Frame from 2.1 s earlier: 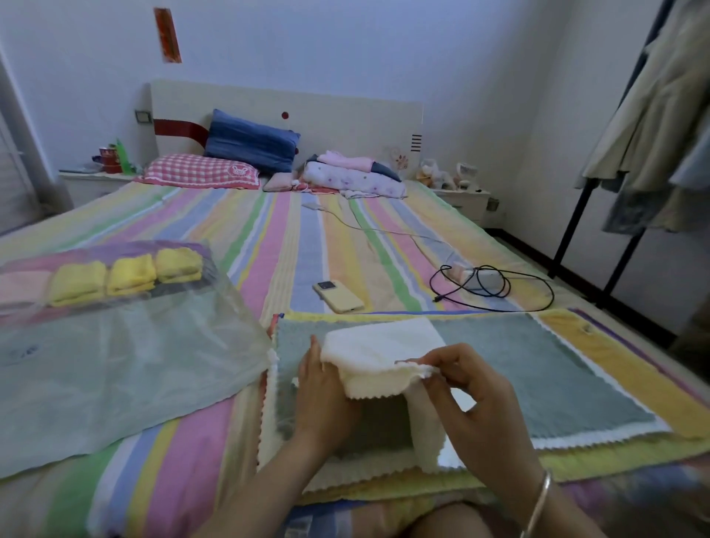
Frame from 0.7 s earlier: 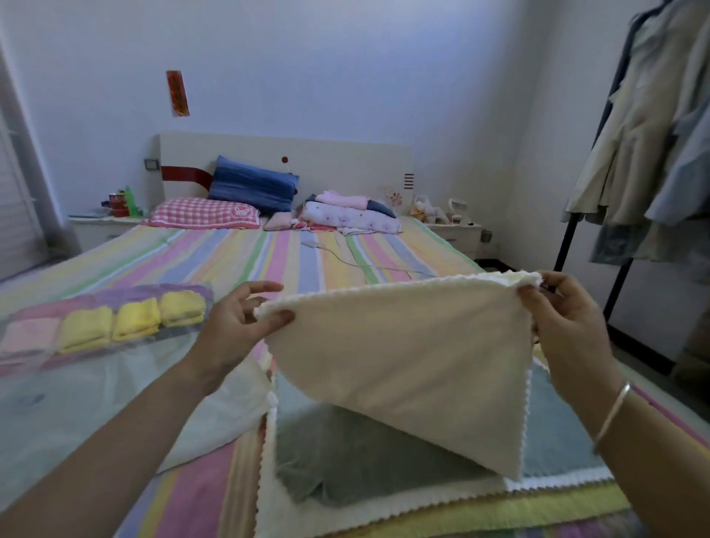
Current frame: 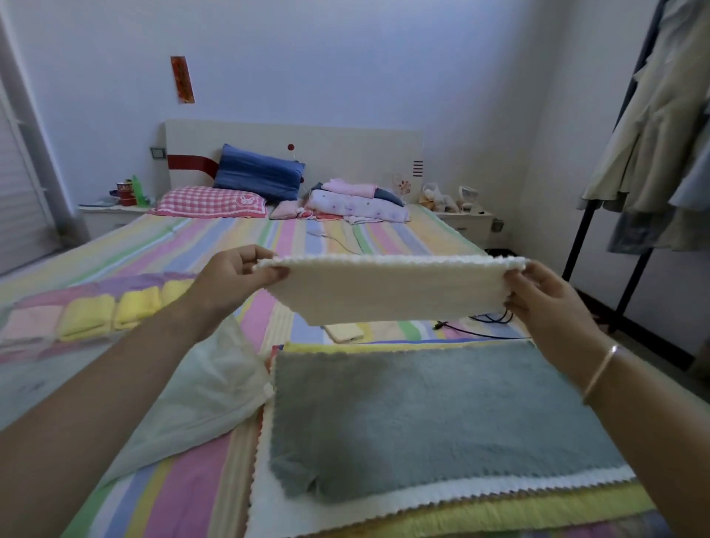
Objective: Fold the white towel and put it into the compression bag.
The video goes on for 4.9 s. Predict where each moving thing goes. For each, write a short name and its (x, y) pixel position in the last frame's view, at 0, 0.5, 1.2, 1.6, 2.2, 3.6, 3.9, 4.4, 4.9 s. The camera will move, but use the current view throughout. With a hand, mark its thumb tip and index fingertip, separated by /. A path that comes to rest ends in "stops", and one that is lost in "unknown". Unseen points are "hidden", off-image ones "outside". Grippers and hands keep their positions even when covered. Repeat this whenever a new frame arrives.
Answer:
white towel: (394, 288) (386, 445) (382, 410) (382, 409) (382, 410) (337, 402) (328, 397) (336, 421) (318, 441)
left hand: (282, 269)/(282, 268) (283, 480)/(276, 474) (316, 359)/(304, 365) (317, 383)/(294, 372) (301, 396)/(293, 366) (321, 381)/(318, 384) (295, 362)/(303, 373) (339, 383)/(334, 359) (295, 400)/(305, 410)
right hand: (509, 263)/(496, 267) (512, 468)/(510, 482) (462, 387)/(461, 391) (459, 395)/(467, 410) (459, 395)/(465, 403) (370, 378)/(362, 372) (346, 370)/(358, 389) (348, 400)/(367, 378) (345, 412)/(325, 386)

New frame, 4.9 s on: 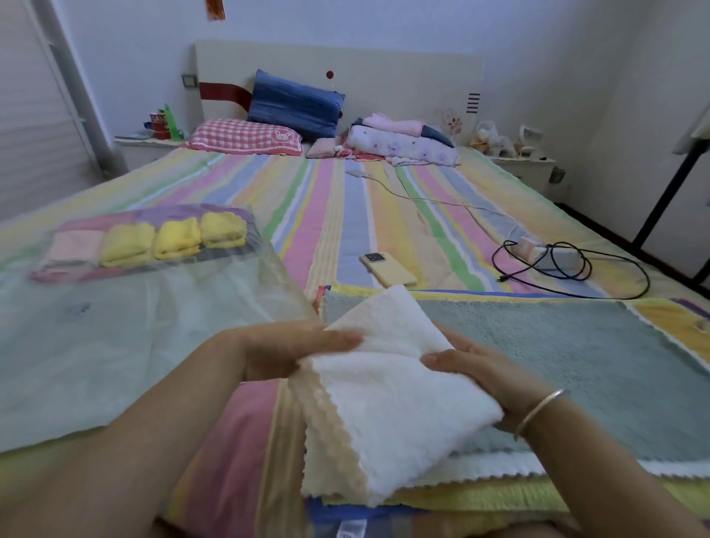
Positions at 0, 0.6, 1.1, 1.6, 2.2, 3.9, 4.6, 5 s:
white towel: (390, 394) (196, 400) (175, 387) (135, 362) (208, 385) (42, 280) (60, 296) (75, 300)
clear plastic compression bag: (144, 311) (144, 311) (144, 311) (144, 311) (144, 311) (144, 311) (171, 300) (181, 301)
left hand: (368, 345)/(369, 357) (108, 342)/(178, 369) (154, 367)/(167, 370) (95, 322)/(154, 349) (94, 423)/(113, 386) outside outside outside
right hand: (426, 365)/(398, 332) (197, 396)/(255, 342) (200, 366)/(199, 318) (68, 407)/(171, 341) (186, 405)/(224, 364) (35, 245)/(23, 266) (33, 297)/(41, 272) (43, 302)/(44, 279)

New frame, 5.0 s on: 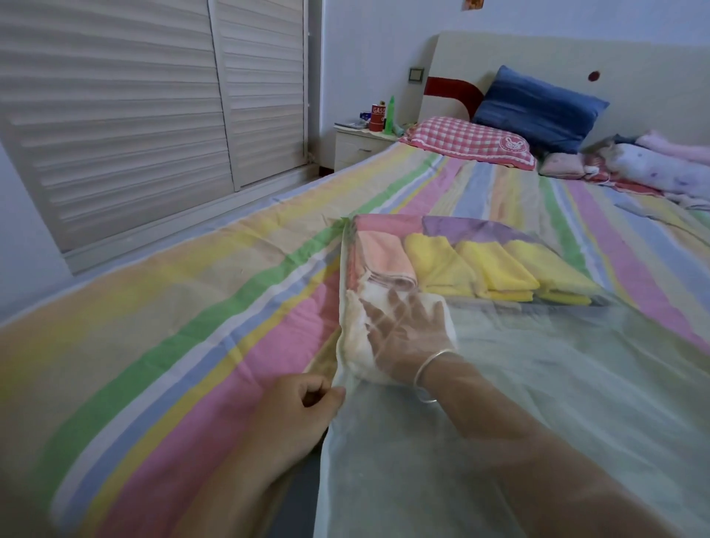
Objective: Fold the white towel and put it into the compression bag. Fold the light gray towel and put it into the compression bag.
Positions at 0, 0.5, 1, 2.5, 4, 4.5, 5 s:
white towel: (394, 331) (396, 313) stops
clear plastic compression bag: (499, 366) (512, 392) (443, 359) stops
left hand: (342, 383)/(322, 416) (425, 373)/(400, 380) outside unknown
right hand: (367, 325)/(364, 292) (425, 419)/(438, 379) unknown

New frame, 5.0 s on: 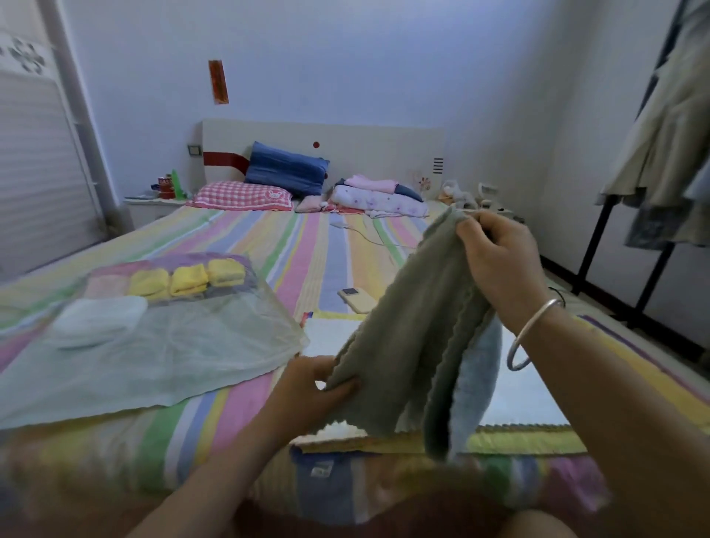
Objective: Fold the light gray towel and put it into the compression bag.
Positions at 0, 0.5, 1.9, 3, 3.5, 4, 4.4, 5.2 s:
light gray towel: (427, 338) (427, 344) (387, 366) (396, 349) (383, 343) (356, 345) (360, 348) (368, 361)
left hand: (360, 377)/(340, 391) (304, 338)/(282, 340) (322, 388)/(306, 393) (393, 336)/(398, 321) (362, 327)/(375, 321) (350, 343)/(347, 344) (349, 345)/(331, 332) (364, 362)/(362, 342)
right hand: (460, 215)/(452, 239) (524, 245)/(517, 258) (479, 401)/(466, 400) (442, 354)/(454, 376) (402, 309)/(406, 304) (388, 332)/(395, 334) (375, 350)/(376, 354) (369, 357)/(383, 357)

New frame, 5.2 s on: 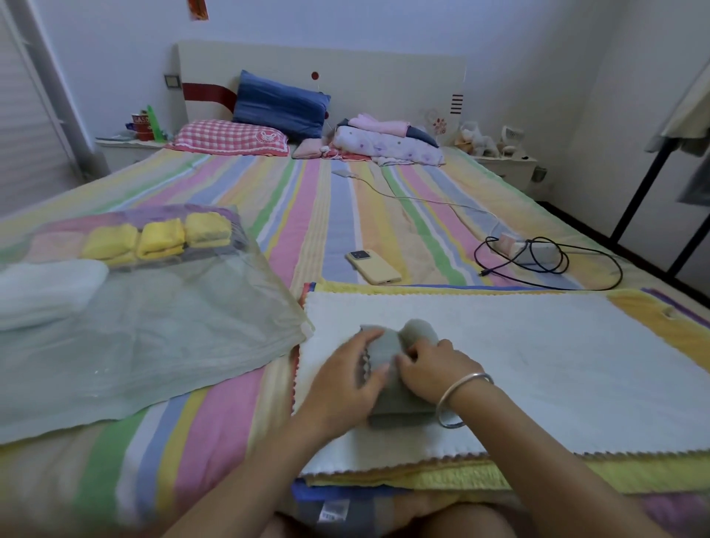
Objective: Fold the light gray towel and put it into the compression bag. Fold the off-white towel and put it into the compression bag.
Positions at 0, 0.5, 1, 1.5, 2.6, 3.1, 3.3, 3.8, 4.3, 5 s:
light gray towel: (397, 366) (395, 362) (398, 360) (397, 362) (194, 377) (55, 368) (109, 298) (142, 268) (154, 276) (140, 277)
clear plastic compression bag: (144, 316) (144, 316) (144, 316) (144, 316) (144, 316) (148, 295) (151, 292) (155, 306) (158, 311) (124, 305)
left hand: (389, 363)/(384, 331) (267, 380)/(290, 368) (238, 395)/(264, 394) (154, 409)/(181, 405) (84, 425)/(105, 376) (25, 305)/(33, 293) (4, 288)/(8, 270) outside outside/(6, 317) (61, 310)/(86, 297)
right hand: (393, 352)/(409, 347) (378, 375)/(409, 370) (380, 386)/(415, 368) (372, 384)/(413, 363) (197, 407)/(195, 393) (68, 396)/(76, 349) (96, 310)/(119, 311) (110, 265)/(149, 263) (120, 286)/(132, 269) (92, 318)/(128, 305)

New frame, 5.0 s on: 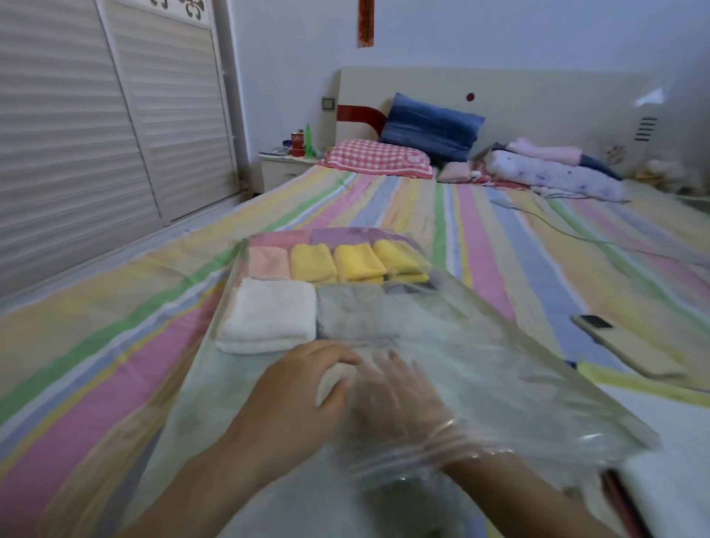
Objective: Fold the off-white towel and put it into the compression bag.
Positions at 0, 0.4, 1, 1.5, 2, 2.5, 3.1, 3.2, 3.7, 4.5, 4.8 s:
off-white towel: (671, 460) (671, 460) outside outside outside outside outside outside outside outside outside
clear plastic compression bag: (377, 361) (423, 400) stops
left hand: (355, 374)/(368, 356) outside outside outside outside outside outside outside outside outside outside
right hand: (351, 372)/(360, 351) outside outside outside outside outside outside outside outside outside outside

